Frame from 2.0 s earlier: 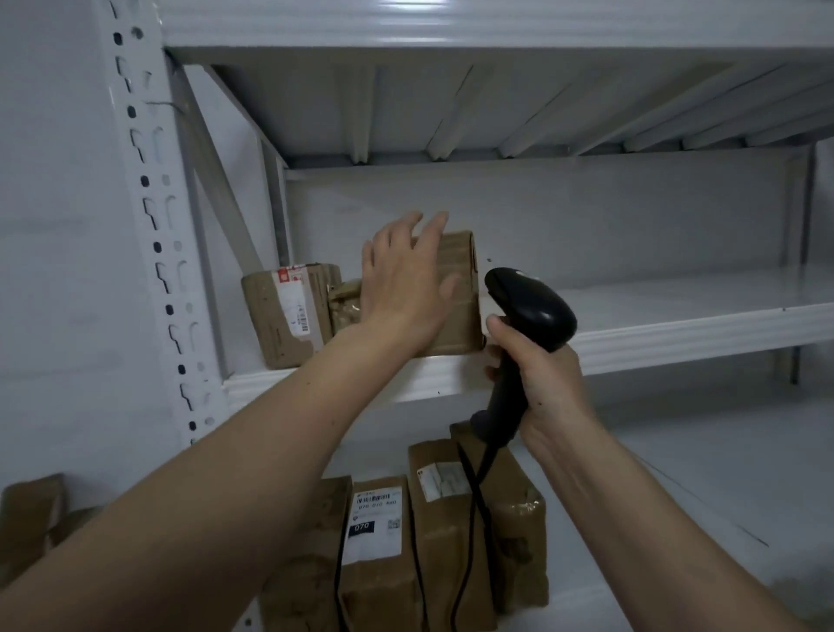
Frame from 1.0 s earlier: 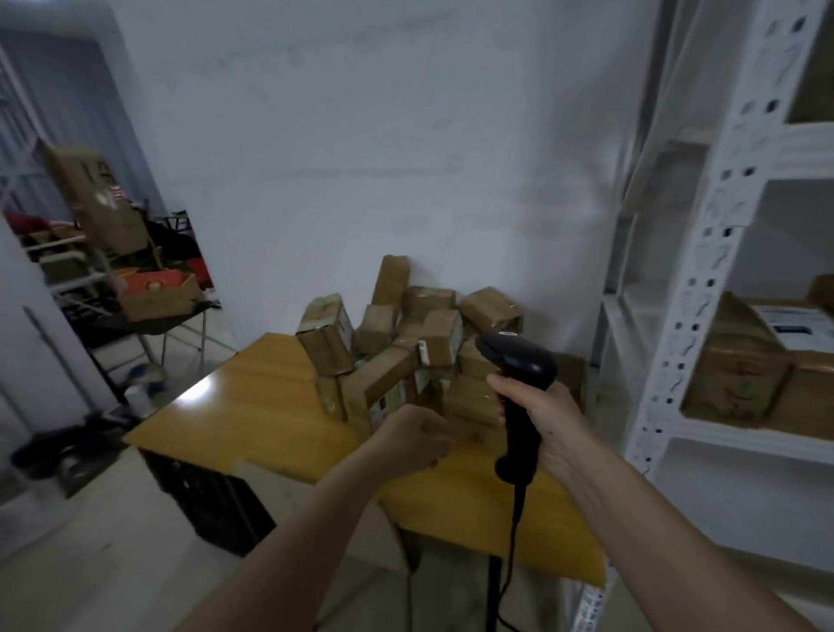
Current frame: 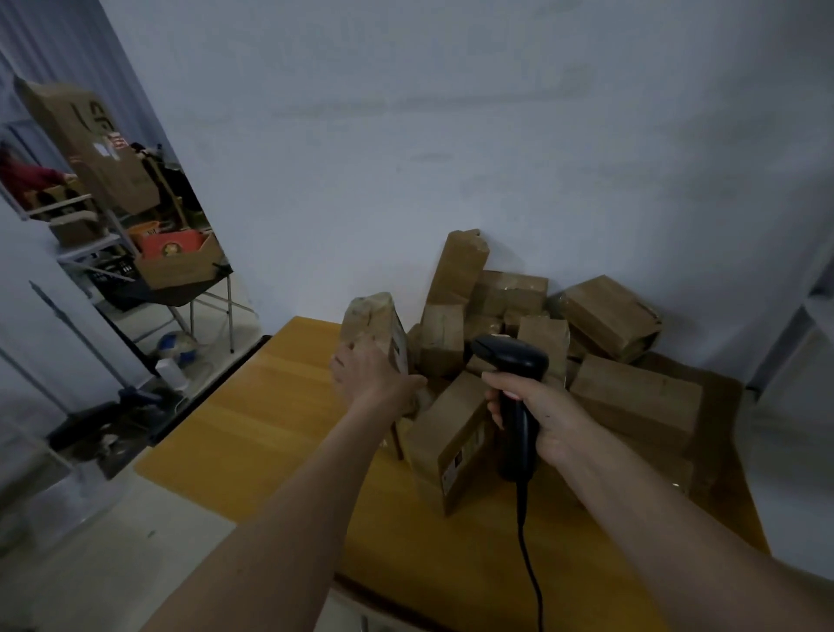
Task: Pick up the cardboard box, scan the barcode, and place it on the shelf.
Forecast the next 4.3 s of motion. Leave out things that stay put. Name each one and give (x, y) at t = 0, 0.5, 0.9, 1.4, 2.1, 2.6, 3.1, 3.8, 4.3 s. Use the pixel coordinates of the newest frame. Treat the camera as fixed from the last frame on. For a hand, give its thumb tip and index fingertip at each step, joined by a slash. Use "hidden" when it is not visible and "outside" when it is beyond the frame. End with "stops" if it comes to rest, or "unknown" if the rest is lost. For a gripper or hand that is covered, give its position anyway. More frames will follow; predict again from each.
black barcode scanner: (516, 394) (479, 387) (447, 366) (478, 392) (478, 383) (473, 374) (487, 369) stops
taped cardboard box labeled 15H: (375, 339) (377, 348) (395, 350) (440, 373) (449, 352) (444, 333) stops
left hand: (423, 375)/(368, 340) (396, 357)/(330, 330) (357, 360)/(319, 337) (401, 410)/(411, 395) (410, 403)/(401, 347) (410, 384)/(414, 335) (427, 378)/(416, 330) stops
right hand: (480, 381)/(482, 381) (451, 372)/(455, 368) (412, 340)/(433, 341) (441, 375)/(460, 365) (445, 373)/(462, 359) (442, 365)/(452, 348) (450, 365)/(459, 350) (460, 363)/(472, 347) (453, 364)/(465, 349)

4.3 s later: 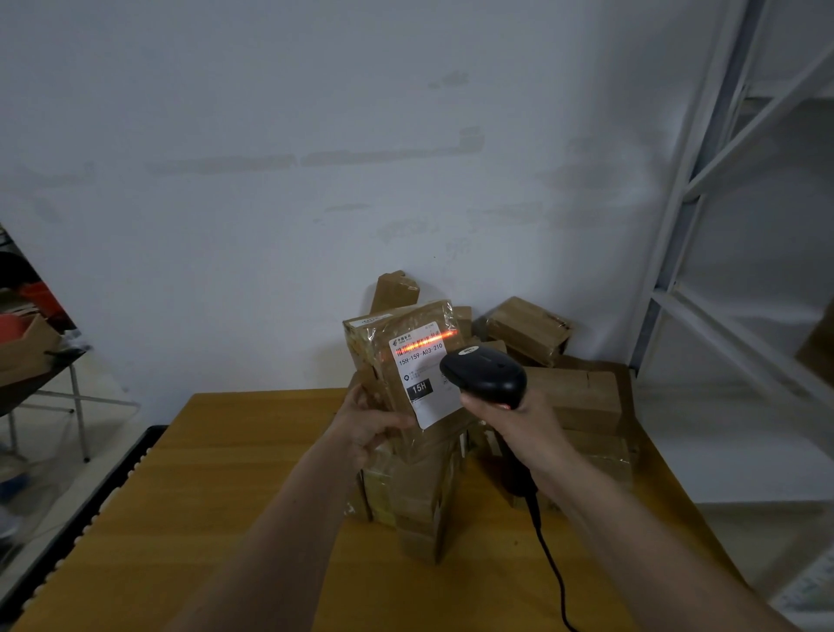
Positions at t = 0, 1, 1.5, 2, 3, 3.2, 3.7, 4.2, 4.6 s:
black barcode scanner: (495, 392) (519, 439) (769, 614) hidden hidden hidden outside outside outside
taped cardboard box labeled 15H: (410, 374) (448, 402) (598, 487) outside outside outside outside outside outside
left hand: (423, 425)/(381, 381) (439, 446)/(398, 403) (600, 556)/(544, 475) outside outside outside outside outside outside
right hand: (460, 398)/(468, 382) (483, 429)/(493, 417) (695, 569)/(710, 554) unknown

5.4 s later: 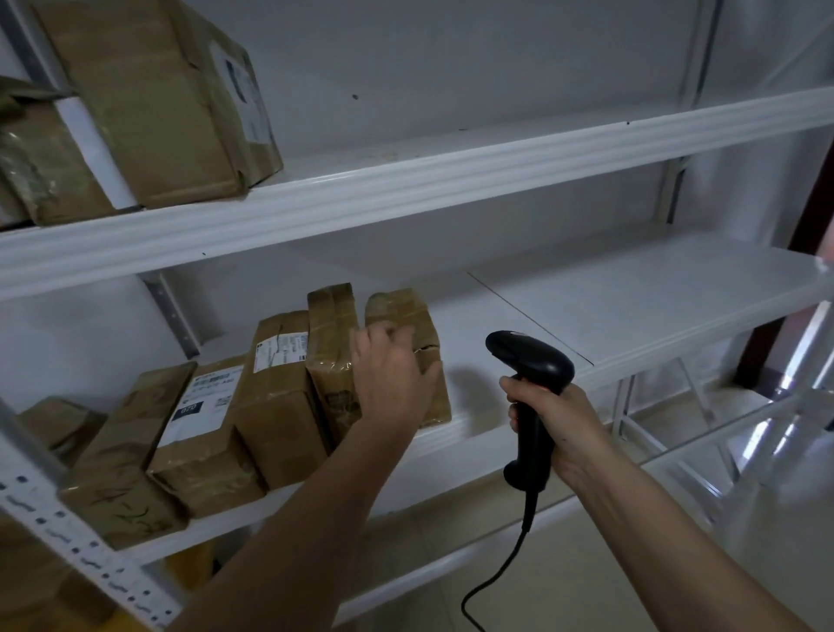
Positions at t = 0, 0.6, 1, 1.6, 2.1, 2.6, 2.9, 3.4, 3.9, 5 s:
black barcode scanner: (533, 392) (393, 489) outside outside outside outside outside outside outside outside
taped cardboard box labeled 15H: (407, 349) (404, 367) stops
left hand: (442, 354)/(411, 333) (279, 513)/(287, 508) outside outside outside outside outside outside outside outside
right hand: (497, 386)/(505, 385) (354, 489)/(362, 479) outside outside outside outside outside outside outside outside

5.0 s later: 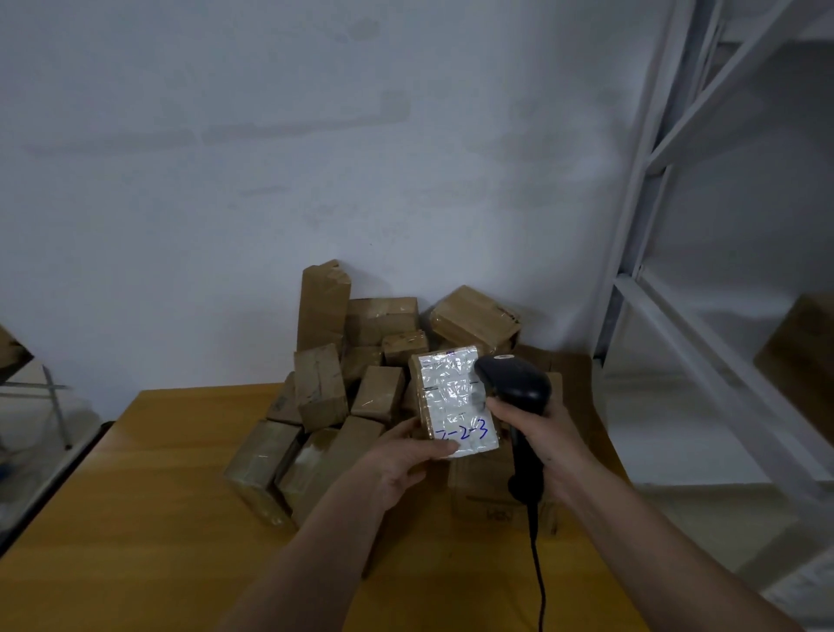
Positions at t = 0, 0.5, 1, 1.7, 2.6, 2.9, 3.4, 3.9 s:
small cardboard box marked 7-2-3: (453, 401) (430, 379) (433, 375) (442, 381) outside outside hidden outside
left hand: (464, 453)/(427, 418) (444, 433)/(421, 397) (449, 424)/(420, 391) (450, 432)/(414, 388) outside outside unknown
right hand: (478, 404)/(489, 389) (474, 415)/(481, 403) (485, 417)/(488, 417) (485, 422)/(487, 417) outside unknown

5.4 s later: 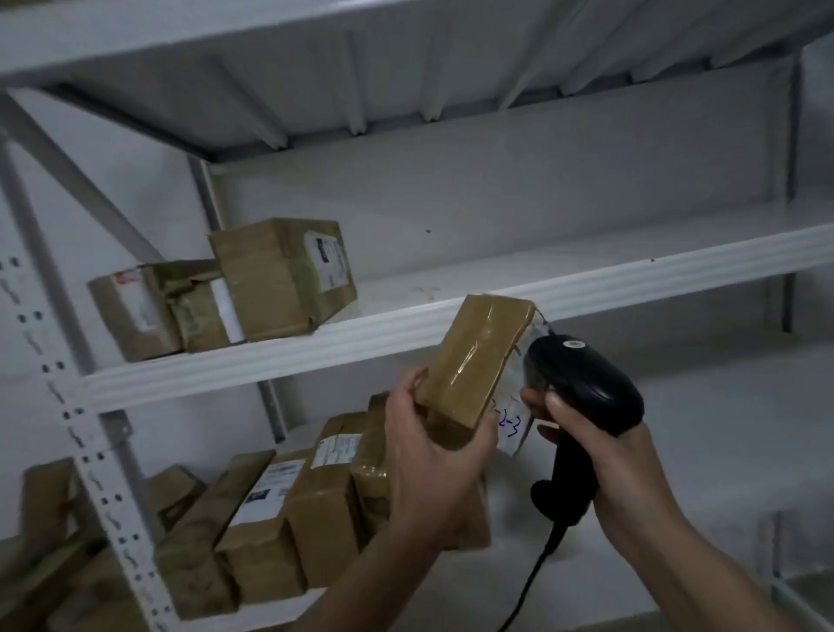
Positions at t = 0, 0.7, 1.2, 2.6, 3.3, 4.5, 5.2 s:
black barcode scanner: (580, 414) (427, 287) (433, 295) outside outside outside outside
small cardboard box marked 7-2-3: (485, 369) (359, 279) (356, 276) hidden hidden hidden hidden
left hand: (502, 421)/(439, 365) (371, 276)/(339, 233) (391, 279)/(345, 215) outside outside outside outside
right hand: (538, 404)/(536, 382) (392, 265)/(397, 258) (400, 275)/(408, 275) outside outside outside outside

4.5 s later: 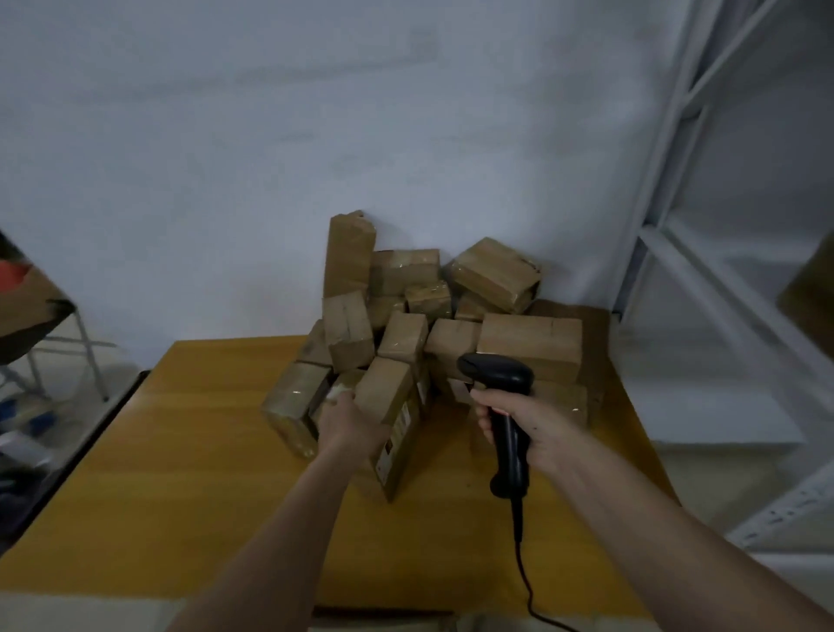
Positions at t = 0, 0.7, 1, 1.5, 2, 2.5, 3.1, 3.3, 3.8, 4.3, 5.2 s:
black barcode scanner: (504, 410) (532, 455) (577, 480) (639, 482) (652, 458) (630, 494) (612, 501) (613, 510) (774, 592) outside hidden
flat cardboard box marked 2-2-5: (387, 424) (403, 458) (447, 453) (509, 456) (510, 435) (485, 388) (468, 382) (469, 379) (546, 416) (759, 562) outside
left hand: (389, 428)/(352, 397) (402, 466)/(373, 444) (418, 467)/(403, 444) (457, 520)/(453, 467) (467, 487)/(441, 430) (460, 452)/(424, 389) (438, 451)/(412, 388) (441, 445)/(415, 387) (514, 482)/(479, 414) outside/(658, 509) outside
right hand: (465, 398)/(469, 403) (490, 437)/(495, 439) (528, 450)/(543, 453) (589, 459)/(597, 444) (600, 445)/(611, 424) (574, 486)/(590, 454) (557, 510)/(555, 473) (557, 513)/(557, 481) (690, 559)/(711, 533) outside unknown

